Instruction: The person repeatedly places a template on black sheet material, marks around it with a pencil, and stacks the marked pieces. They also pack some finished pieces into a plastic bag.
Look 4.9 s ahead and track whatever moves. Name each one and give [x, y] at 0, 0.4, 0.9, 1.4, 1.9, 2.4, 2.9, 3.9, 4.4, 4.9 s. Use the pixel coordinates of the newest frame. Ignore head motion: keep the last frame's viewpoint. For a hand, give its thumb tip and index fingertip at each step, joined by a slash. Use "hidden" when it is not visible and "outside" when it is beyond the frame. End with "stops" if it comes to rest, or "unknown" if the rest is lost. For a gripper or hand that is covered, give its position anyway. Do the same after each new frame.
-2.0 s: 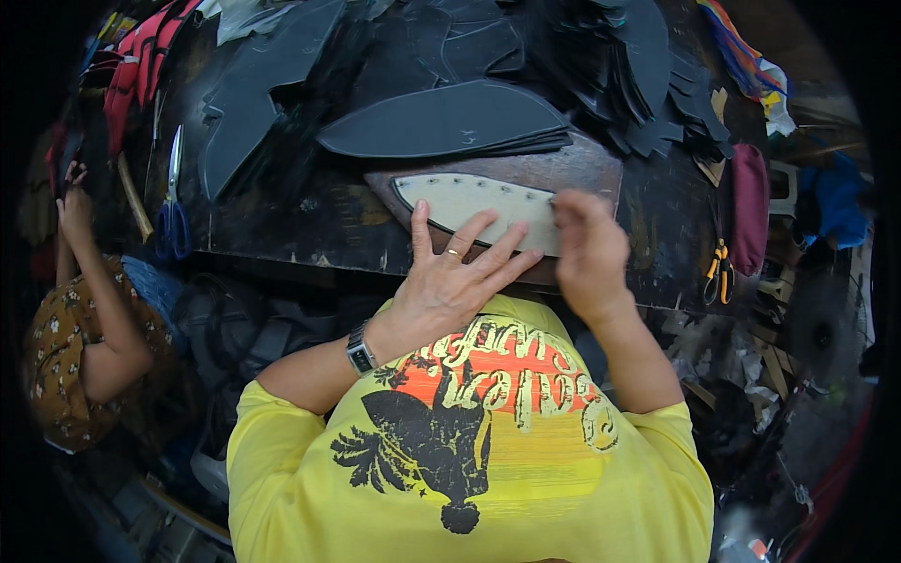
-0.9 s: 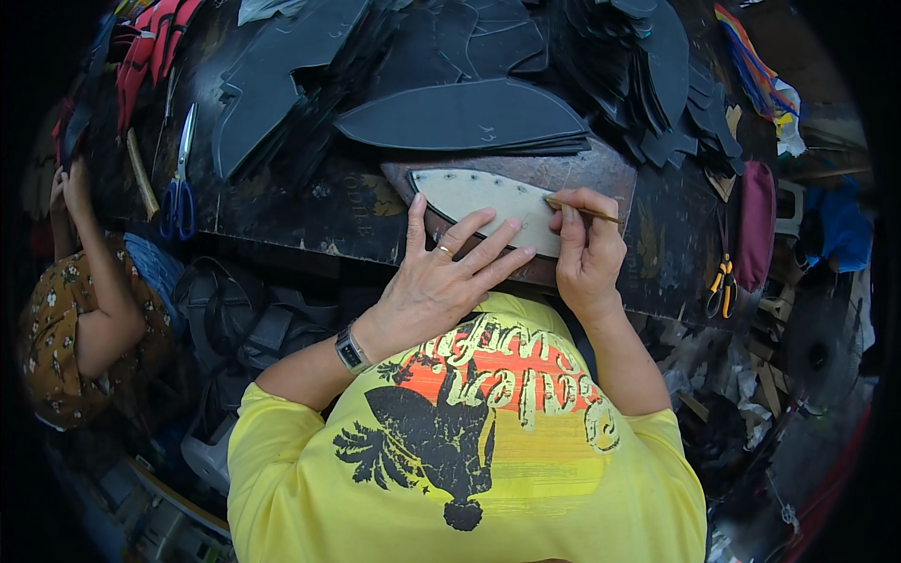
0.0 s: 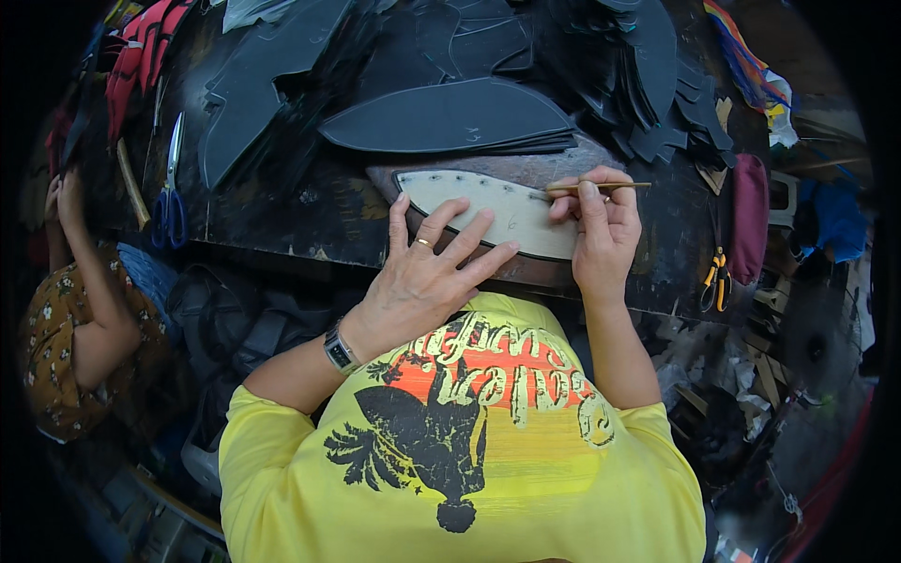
beige leaf-shaped template: [490, 210] [486, 208] [487, 205] [483, 205] [458, 201] [562, 211] [506, 207] [719, 202] [522, 207] [487, 205]
thin brown marking pencil: [594, 187] [556, 181] [503, 176] [523, 149] [473, 148] [432, 163] [570, 204] hidden hidden [565, 187]
black leaf-shaped piece: [490, 214] [485, 211] [484, 209] hidden hidden hidden [506, 215] [674, 230] stops
black leaf-shaped piece: [446, 115] [446, 115] [446, 115] [446, 115] [446, 115] [446, 115] [446, 115] [493, 117] [399, 181] [480, 170]
left hand: [467, 291]/[508, 251] [469, 288]/[508, 252] [470, 282]/[508, 250] [476, 285]/[507, 253] [480, 284]/[511, 252] [481, 291]/[511, 255] [468, 264]/[483, 213] [422, 138]/[432, 115] [454, 253]/[465, 230] [480, 288]/[498, 240]
right hand: [574, 191]/[572, 180] [522, 203]/[519, 190] [516, 177]/[511, 167] [499, 159]/[493, 150] [460, 158]/[451, 148] [427, 175]/[424, 163] [552, 245]/[577, 202] [738, 255]/[732, 239] [601, 223]/[592, 208] [559, 209]/[564, 194]

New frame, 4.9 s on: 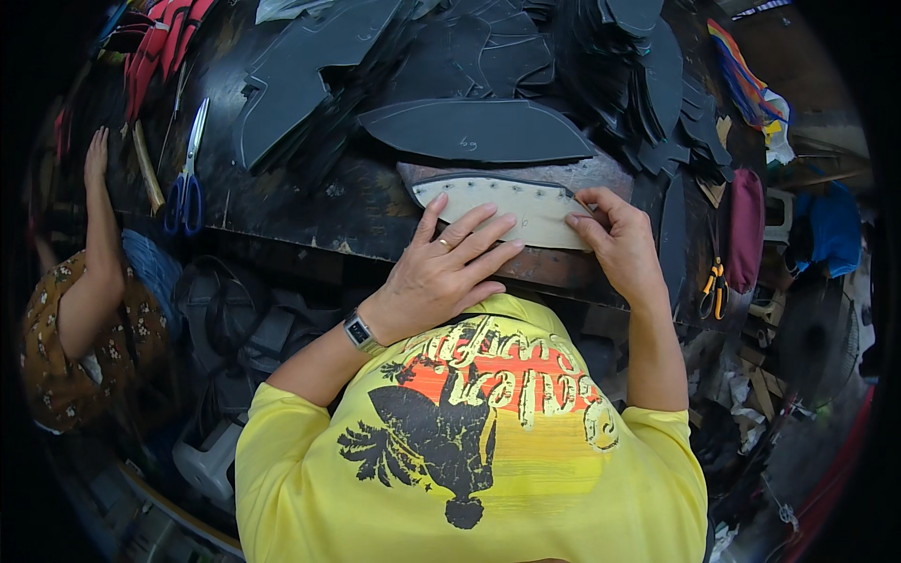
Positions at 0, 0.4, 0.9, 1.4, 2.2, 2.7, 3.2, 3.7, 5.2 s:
thin brown marking pencil: [577, 197] [594, 211] [592, 219] [590, 217] [602, 226] [597, 231] [671, 197] [599, 179] [568, 176]
black leaf-shaped piece: [500, 177] [511, 181] [510, 215] [507, 215] [508, 212] [512, 213] [514, 211] [507, 207] [503, 203]
left hand: [495, 291]/[515, 244] [493, 294]/[518, 247] [490, 298]/[517, 250] [489, 296]/[519, 246] [492, 300]/[523, 248] [489, 302]/[542, 252] [494, 295]/[545, 244] stops
right hand: [571, 217]/[576, 204] [583, 225]/[591, 213] [581, 226]/[586, 214] [582, 226]/[585, 214] [592, 240]/[595, 225] [588, 243]/[591, 231] [659, 192]/[630, 197] [589, 177]/[584, 170] [545, 177]/[541, 176]

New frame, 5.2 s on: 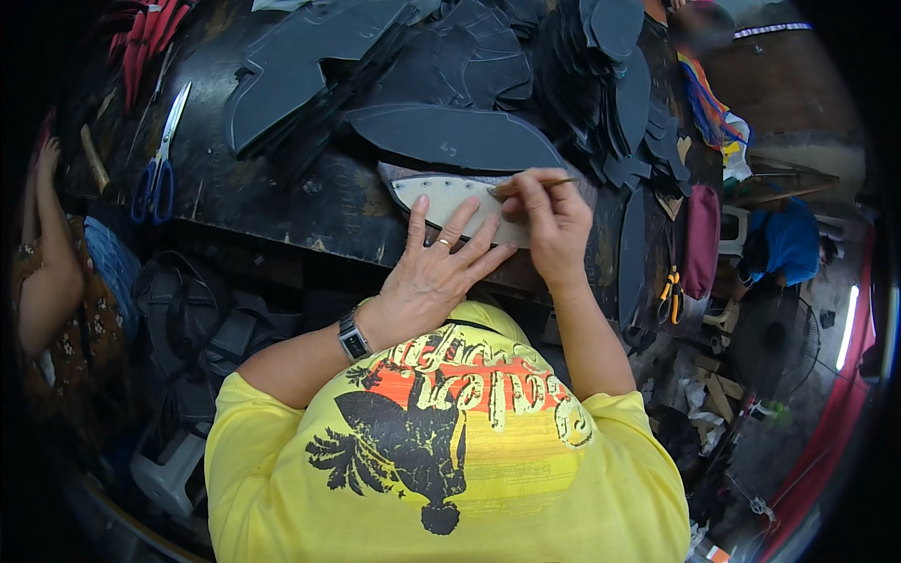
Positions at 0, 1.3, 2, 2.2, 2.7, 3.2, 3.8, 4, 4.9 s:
beige leaf-shaped template: [472, 207] [545, 227] [485, 225] [577, 251] [632, 244] [577, 204] [606, 182] [559, 189] [475, 229]
thin brown marking pencil: [538, 184] [443, 174] hidden hidden hidden [648, 231] [653, 224] [635, 223] [541, 223]
black leaf-shaped piece: [472, 210] hidden [476, 230] [579, 286] [613, 259] [627, 250] stops
black leaf-shaped piece: [458, 138] [458, 138] [458, 138] [458, 138] [458, 138] [476, 130] [498, 133] [497, 220] [485, 197]
black leaf-shaped piece: hidden hidden hidden hidden hidden hidden hidden [443, 136] [480, 137]
left hand: [464, 294]/[508, 245] [472, 280]/[509, 252] [444, 175]/[464, 136] [435, 164]/[456, 116] [437, 158]/[453, 119] [452, 162]/[464, 109] [460, 160]/[471, 135] [468, 258]/[486, 236] [462, 172]/[484, 146]
right hand: [516, 184]/[512, 184] [422, 185]/[419, 179] [521, 255]/[547, 236] [614, 276]/[625, 269] [661, 274]/[664, 269] [627, 238]/[626, 230] [639, 230]/[635, 221] [613, 227]/[610, 219] [531, 229]/[539, 217]

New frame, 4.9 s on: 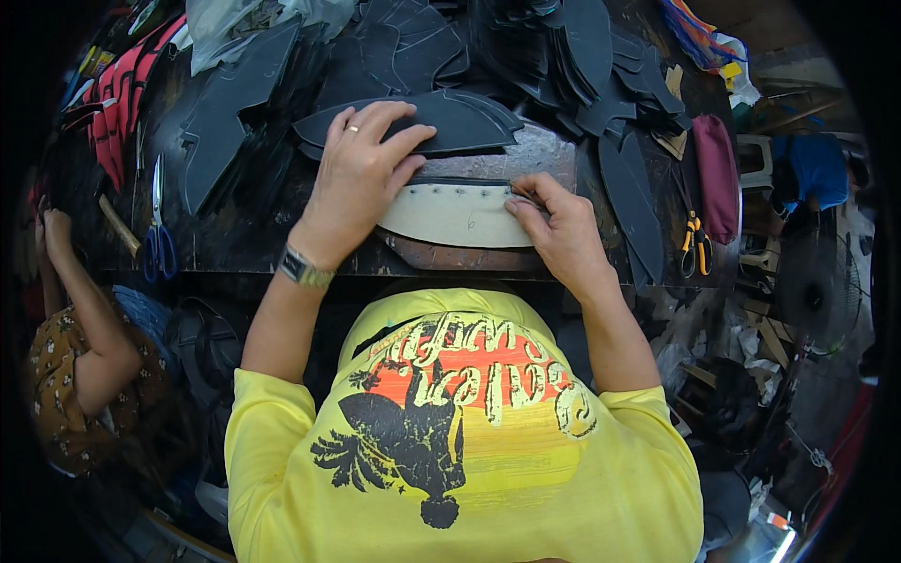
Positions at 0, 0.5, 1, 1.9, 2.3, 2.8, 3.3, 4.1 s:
thin brown marking pencil: [521, 194] [522, 196] [523, 193] [553, 211] [549, 210] [547, 218] [585, 212] [539, 187]
black leaf-shaped piece: [456, 182] [446, 211] [447, 207] [449, 215] [441, 216] [445, 216] [446, 215] [449, 206]
black leaf-shaped piece: [429, 124] [401, 127] stops
left hand: [419, 164]/[432, 133] [470, 297]/[499, 242] [465, 294]/[487, 240] [442, 302]/[475, 247] [441, 298]/[476, 245] [445, 294]/[492, 246] [448, 288]/[493, 242] [444, 290]/[476, 238]
right hand: [512, 203]/[518, 188] [511, 202]/[521, 192] [512, 199]/[519, 191] [531, 230]/[542, 217] [531, 225]/[540, 214] [547, 225]/[547, 215] [571, 210]/[560, 196] [520, 187]/[519, 178]

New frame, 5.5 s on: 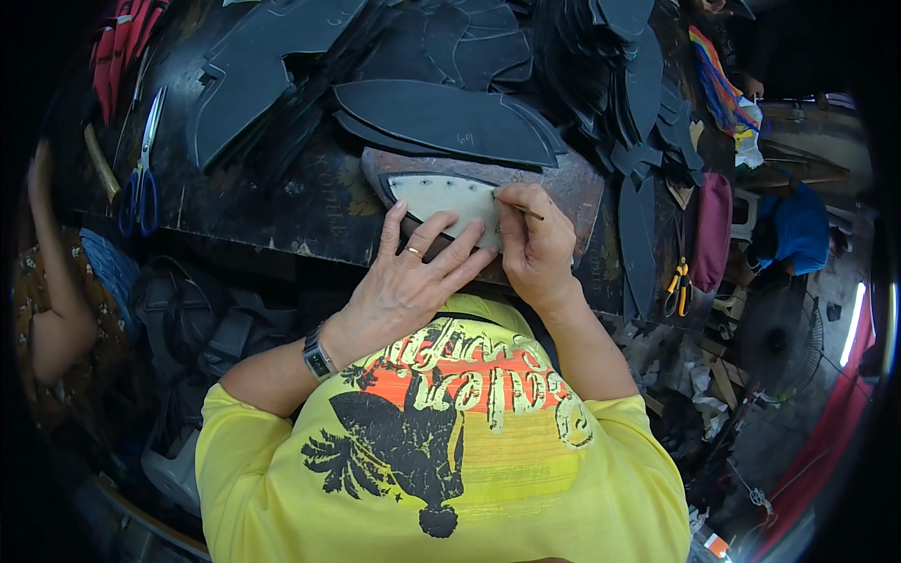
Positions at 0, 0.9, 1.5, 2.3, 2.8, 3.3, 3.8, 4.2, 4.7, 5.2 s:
beige leaf-shaped template: [462, 207] [454, 202] [437, 195] [434, 193] [428, 188] [435, 189] [430, 191] [481, 212] [529, 243] [623, 232]
thin brown marking pencil: [521, 208] [489, 188] [472, 159] [446, 162] [450, 180] [460, 166] [457, 157] [543, 201] hidden hidden
black leaf-shaped piece: [462, 207] [447, 202] [403, 184] [412, 187] [412, 185] [409, 184] [404, 187] [478, 212] [525, 241] [614, 234]
black leaf-shaped piece: [445, 121] [445, 121] [445, 121] [445, 121] [445, 121] [445, 121] [445, 121] [445, 121] [445, 121] [472, 124]
left hand: [443, 287]/[486, 250] [458, 295]/[493, 250] [463, 292]/[497, 250] [477, 284]/[509, 250] [478, 283]/[507, 249] [478, 283]/[507, 245] [474, 285]/[505, 250] [458, 291]/[486, 248] [425, 160]/[444, 110] [420, 151]/[444, 88]
right hand: [508, 196]/[508, 189] [472, 187]/[468, 179] [449, 172]/[440, 161] [425, 171]/[414, 164] [425, 192]/[415, 177] [436, 182]/[429, 174] [439, 165]/[433, 162] [542, 222]/[548, 191] [577, 271]/[585, 258] [622, 273]/[650, 261]

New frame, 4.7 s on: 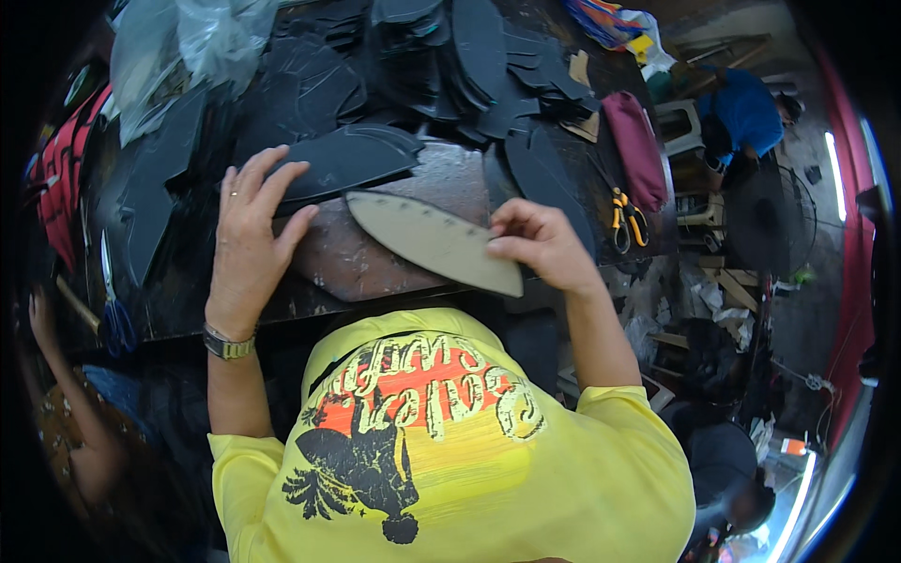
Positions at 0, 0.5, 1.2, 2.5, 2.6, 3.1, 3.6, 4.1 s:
beige leaf-shaped template: [436, 242] [542, 191] [551, 189] [363, 235] stops
thin brown marking pencil: hidden hidden hidden [405, 199] [398, 202] [411, 199] [437, 220] [438, 220]
black leaf-shaped piece: [432, 242] [533, 198] hidden [541, 193] stops
black leaf-shaped piece: [338, 162] [336, 163] [383, 232] [294, 241] [287, 241] [370, 239] [365, 244] [361, 245]
left hand: [307, 212]/[300, 165] [308, 205]/[303, 144] [373, 281]/[371, 246] [327, 292]/[322, 272] [329, 293]/[322, 265] [333, 292]/[334, 255] [331, 302]/[338, 264] [337, 302]/[342, 265]
right hand: [494, 248]/[498, 233] [558, 231]/[583, 206] [567, 227]/[599, 199] [415, 221]/[410, 199] [409, 222]/[402, 200] [417, 226]/[413, 197] [444, 245]/[446, 224] [444, 245]/[445, 223]

